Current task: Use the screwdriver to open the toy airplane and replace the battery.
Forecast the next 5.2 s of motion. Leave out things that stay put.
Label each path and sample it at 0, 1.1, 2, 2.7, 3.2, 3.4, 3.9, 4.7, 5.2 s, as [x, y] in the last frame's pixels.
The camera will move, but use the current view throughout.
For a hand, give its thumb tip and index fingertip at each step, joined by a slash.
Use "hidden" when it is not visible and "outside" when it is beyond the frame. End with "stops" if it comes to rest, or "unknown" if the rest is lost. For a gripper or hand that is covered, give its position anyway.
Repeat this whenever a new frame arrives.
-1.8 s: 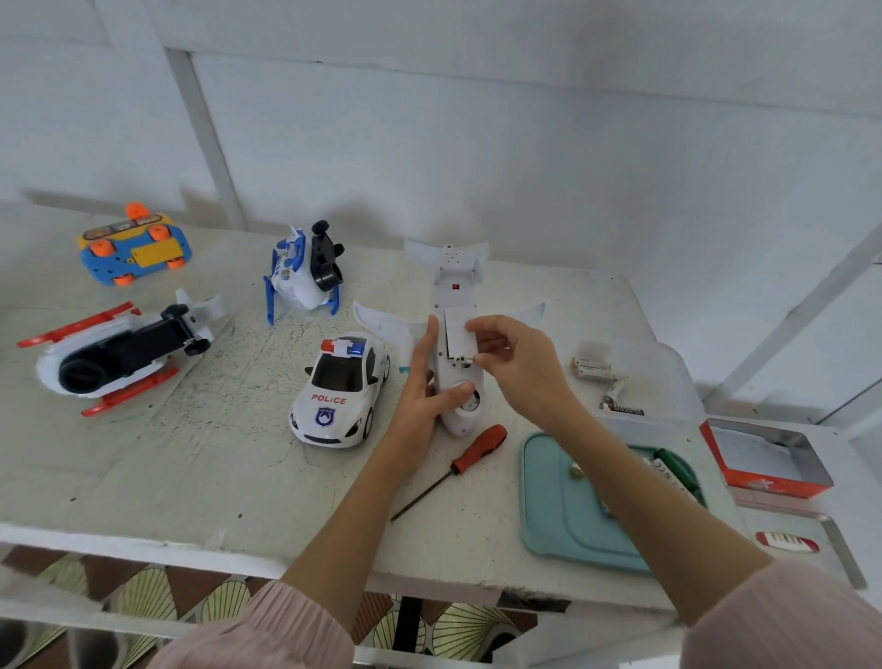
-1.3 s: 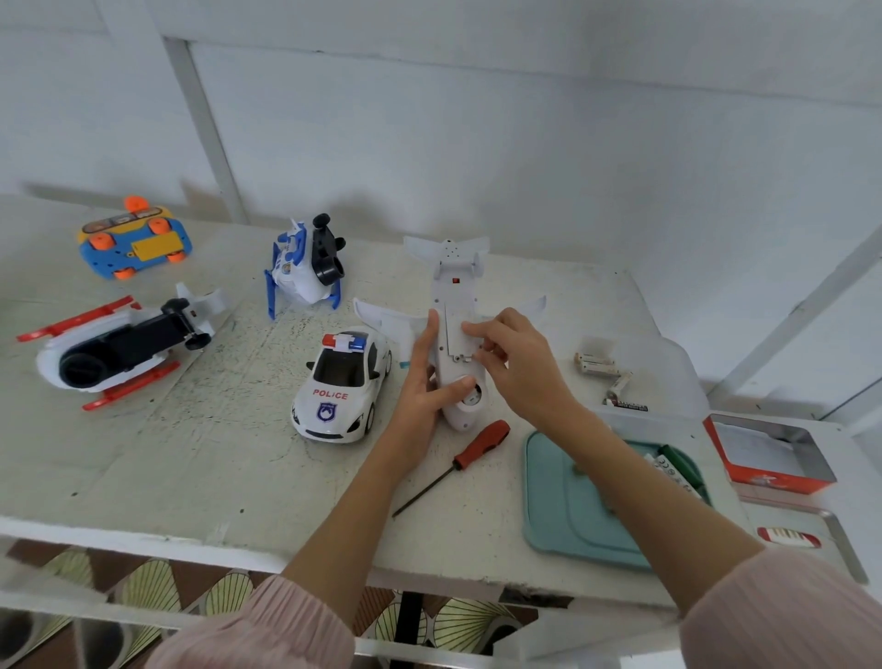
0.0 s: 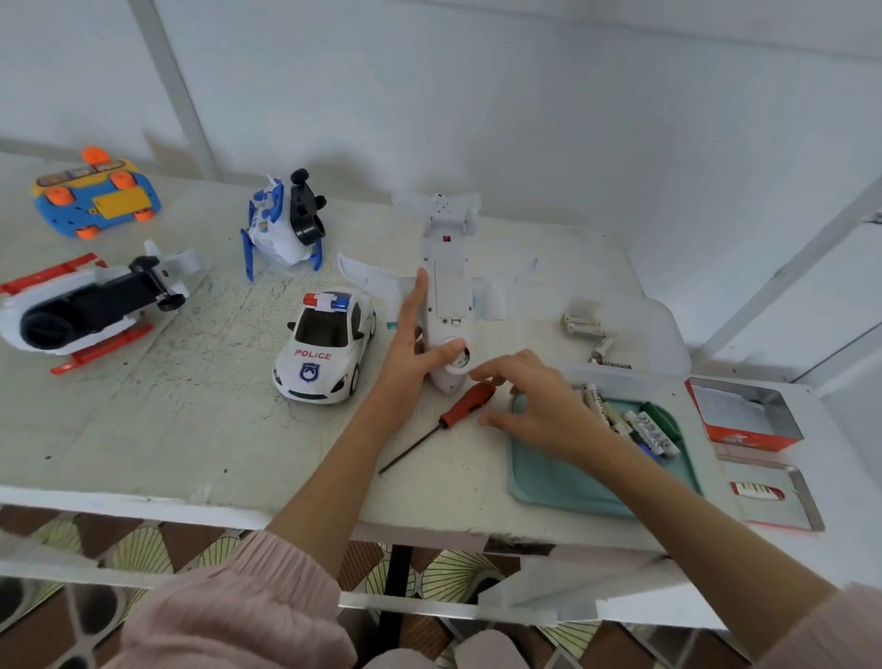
red-handled screwdriver: [446, 419] [520, 334] [519, 323] [519, 311] [522, 308] [521, 310] [513, 298] stops
left hand: [462, 344]/[425, 270] [471, 344]/[432, 269] [482, 340]/[440, 265] [488, 345]/[444, 262] [492, 349]/[451, 263] stops
right hand: [481, 416]/[473, 378] [521, 351]/[522, 328] [521, 327]/[518, 316] [513, 305]/[541, 293] [531, 314]/[539, 291] [519, 293]/[541, 290] [519, 290]/[526, 264] [513, 296]/[522, 281] [509, 269]/[540, 285]

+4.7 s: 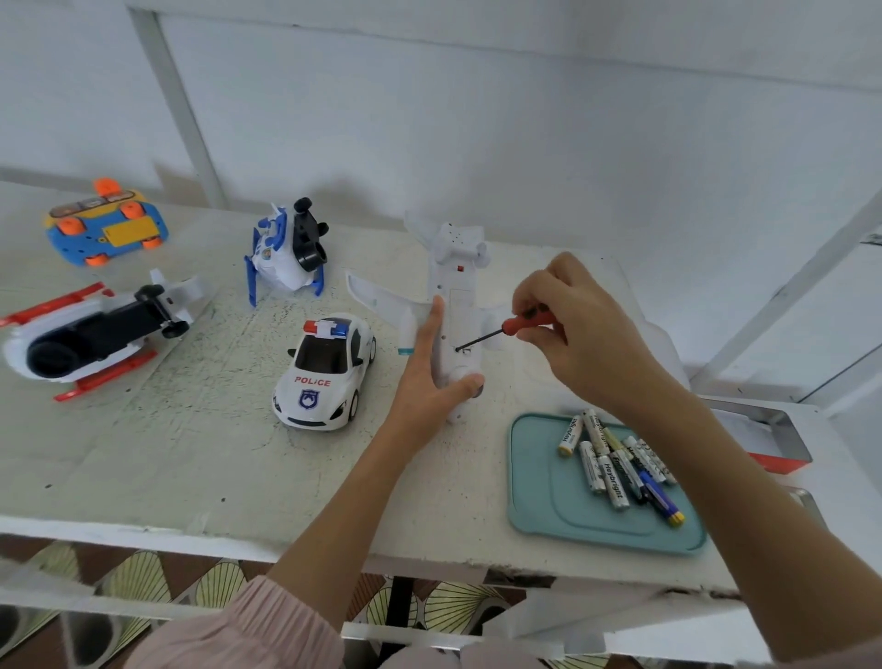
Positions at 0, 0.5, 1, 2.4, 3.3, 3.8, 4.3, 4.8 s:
white and light blue toy airplane: [453, 317] [453, 317] [457, 318] [437, 284] [442, 259] [477, 248] [464, 237] [450, 257]
white airplane battery cover: [460, 323] [460, 323] [464, 323] [449, 277] hidden hidden hidden hidden
red-handled screwdriver: [509, 327] [509, 333] [530, 349] [453, 436] stops
left hand: [492, 377]/[447, 291] [491, 378]/[445, 292] [490, 380]/[450, 293] [441, 311]/[403, 230] [461, 293]/[389, 224] [467, 282]/[395, 245] [455, 274]/[407, 226] [440, 289]/[398, 245]
right hand: [509, 324]/[518, 310] [505, 298]/[535, 313] [529, 334]/[536, 335] [500, 298]/[489, 292] [413, 179]/[424, 173] [541, 214]/[547, 195] [508, 226]/[514, 221] [480, 252]/[491, 245]

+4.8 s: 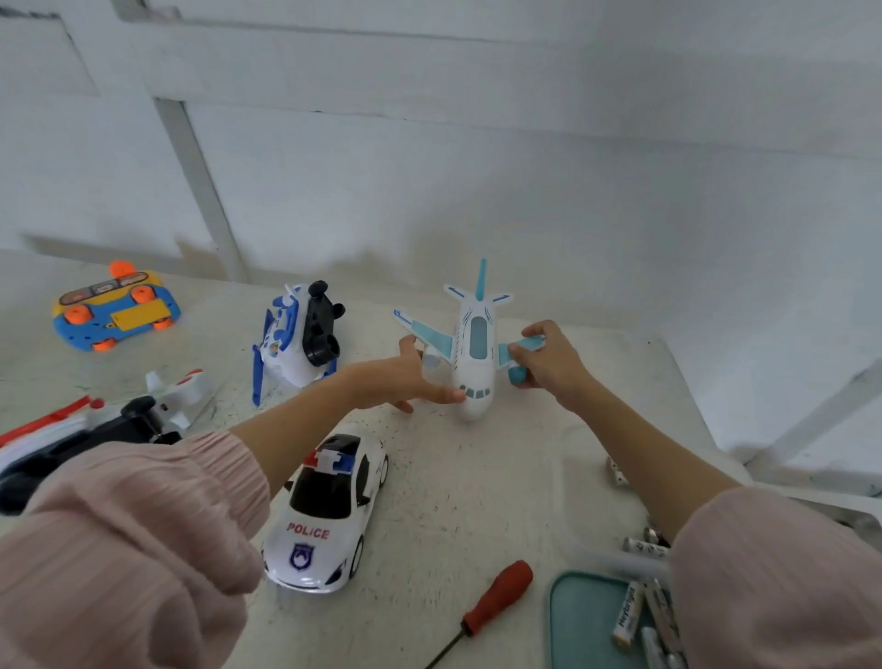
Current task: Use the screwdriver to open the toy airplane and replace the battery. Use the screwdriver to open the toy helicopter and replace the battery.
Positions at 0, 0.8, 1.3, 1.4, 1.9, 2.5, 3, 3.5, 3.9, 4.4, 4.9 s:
blue and white toy helicopter: [298, 341] [298, 341] [304, 338] [306, 338] [302, 337] [276, 246] [294, 210] [382, 145] [403, 157] [418, 203] [459, 328]
black helicopter battery cover: hidden hidden hidden hidden [301, 328] [275, 272] [278, 236] [351, 164] [377, 189] [400, 244] [454, 370]
left hand: [463, 396]/[418, 335] [423, 363]/[393, 311] [311, 382]/[276, 324] [318, 390]/[280, 331] [289, 338]/[257, 316] [235, 212]/[199, 143] [235, 144]/[168, 60] [343, 222]/[287, 60] [407, 283]/[323, 103] [428, 323]/[348, 171] [475, 428]/[412, 329]
right hand: [510, 345]/[522, 335] [511, 294]/[517, 295] [333, 313]/[329, 332] [332, 307]/[328, 332] [319, 308]/[309, 330] [286, 246]/[252, 205] [254, 252]/[224, 104] [336, 159]/[387, 14] [372, 148]/[421, 21] [390, 210]/[435, 83] [537, 431]/[538, 407]

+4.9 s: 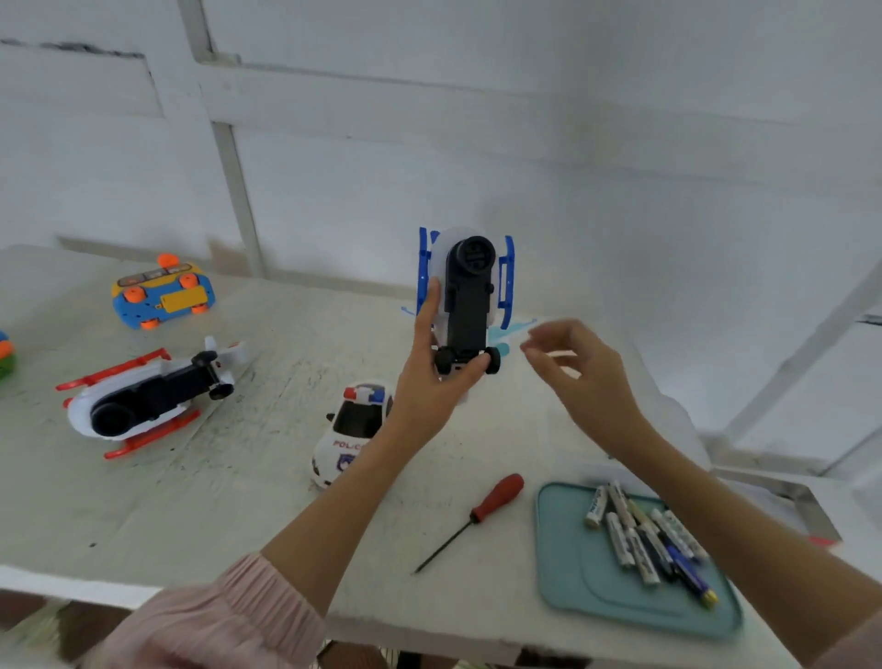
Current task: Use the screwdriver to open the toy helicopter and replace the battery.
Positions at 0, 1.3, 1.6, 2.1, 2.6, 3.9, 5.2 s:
red-handled screwdriver: [478, 513] [547, 373] [548, 381] [540, 385] [539, 383] [528, 368] [525, 367]
blue and white toy helicopter: [466, 295] [465, 333] [468, 336] [470, 335] [470, 334] [471, 335] [460, 332]
black helicopter battery cover: [467, 313] [469, 348] [473, 350] [475, 349] [474, 348] [475, 348] [464, 345]
left hand: [482, 358]/[437, 282] [491, 381]/[442, 317] [495, 384]/[445, 318] [495, 383]/[448, 315] [492, 383]/[446, 318] [495, 382]/[449, 318] [483, 379]/[437, 320]
right hand: [528, 351]/[528, 334] [551, 382]/[557, 375] [547, 382]/[559, 381] [541, 384]/[551, 384] [541, 383]/[549, 384] [515, 369]/[513, 359] [503, 342]/[543, 363]

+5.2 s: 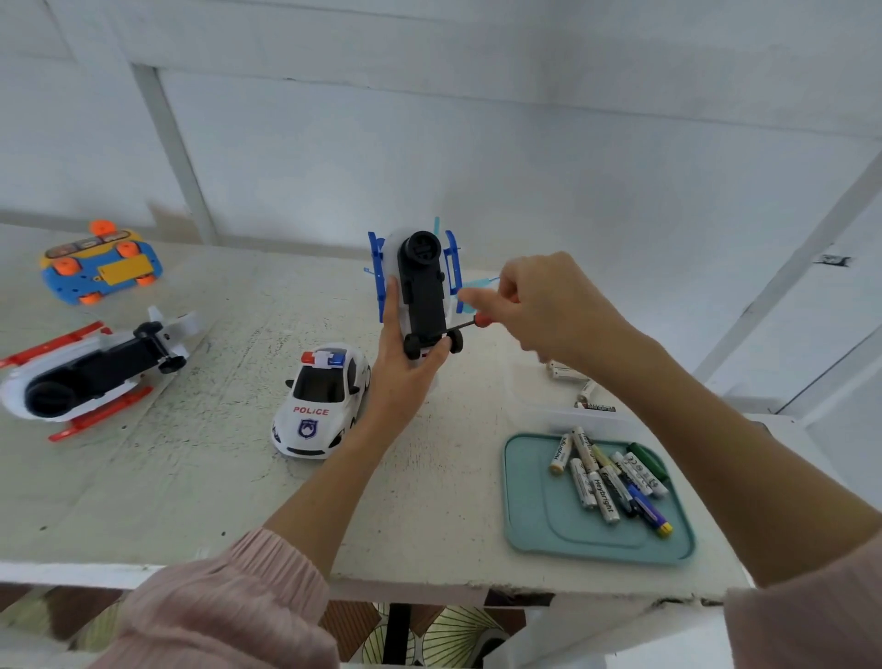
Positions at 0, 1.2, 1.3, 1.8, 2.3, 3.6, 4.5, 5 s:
red-handled screwdriver: [481, 319] [496, 327] [506, 328] [504, 334] [500, 358] [507, 330] [504, 306] [547, 350]
blue and white toy helicopter: [419, 288] [415, 287] [418, 288] [422, 289] [412, 285] [403, 282] [434, 288] [468, 278]
black helicopter battery cover: [425, 302] [422, 301] [425, 302] [427, 303] [418, 300] [417, 280] [450, 260] [497, 252]
white AA battery: hidden hidden hidden hidden hidden [418, 308] [443, 312] [476, 301]
left hand: [446, 336]/[394, 277] [438, 337]/[394, 276] [441, 336]/[395, 278] [440, 340]/[400, 274] [438, 335]/[395, 271] [423, 326]/[395, 277] [450, 335]/[431, 279] [469, 320]/[466, 264]
right hand: [458, 294]/[500, 314] [496, 326]/[495, 319] [507, 325]/[505, 318] [502, 335]/[501, 331] [495, 361]/[501, 355] [502, 333]/[511, 326] [500, 306]/[508, 303] [542, 349]/[549, 344]

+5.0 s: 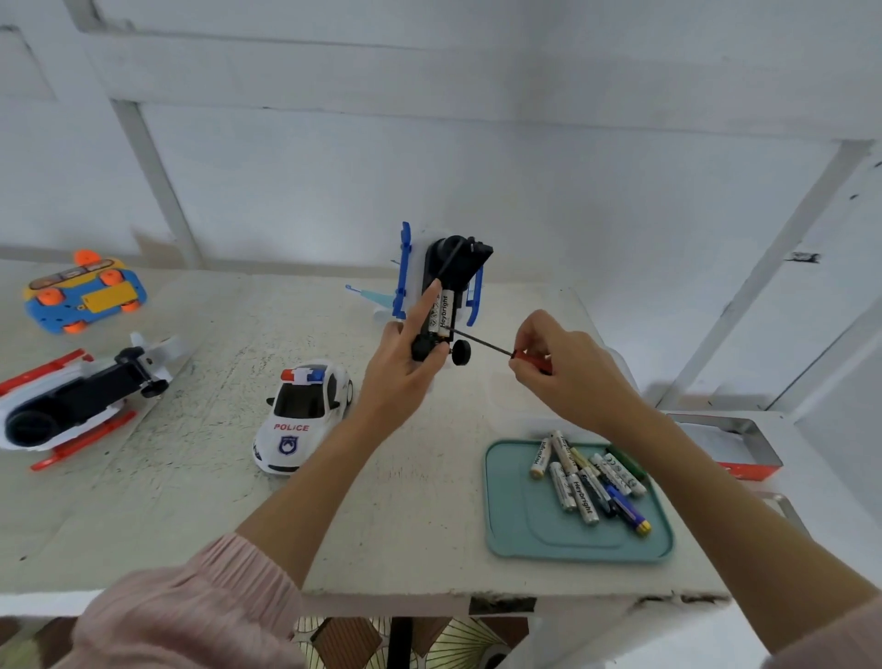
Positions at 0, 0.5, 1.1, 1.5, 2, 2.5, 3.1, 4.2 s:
red-handled screwdriver: [517, 356] [545, 357] [581, 351] [604, 351] [625, 299] [636, 304] [653, 313] [643, 312]
blue and white toy helicopter: [438, 290] [472, 278] [515, 265] [533, 267] [543, 271] [555, 282] [566, 286] [571, 292]
black helicopter battery cover: [464, 263] [510, 255] [555, 240] [572, 246] [585, 262] [600, 283] [611, 289] [616, 294]
white AA battery: [446, 312] [483, 302] [524, 285] [540, 290] [547, 296] [557, 309] [568, 312] [572, 318]
left hand: [442, 330]/[434, 276] [478, 319]/[477, 262] [517, 304]/[523, 247] [529, 304]/[541, 246] [531, 308]/[554, 259] [538, 318]/[571, 272] [547, 316]/[582, 272] [553, 321]/[588, 280]
right hand: [513, 356]/[519, 350] [545, 350]/[551, 349] [584, 349]/[595, 358] [599, 355]/[612, 353] [626, 299]/[632, 293] [638, 307]/[643, 307] [654, 316]/[660, 315] [653, 313]/[657, 316]

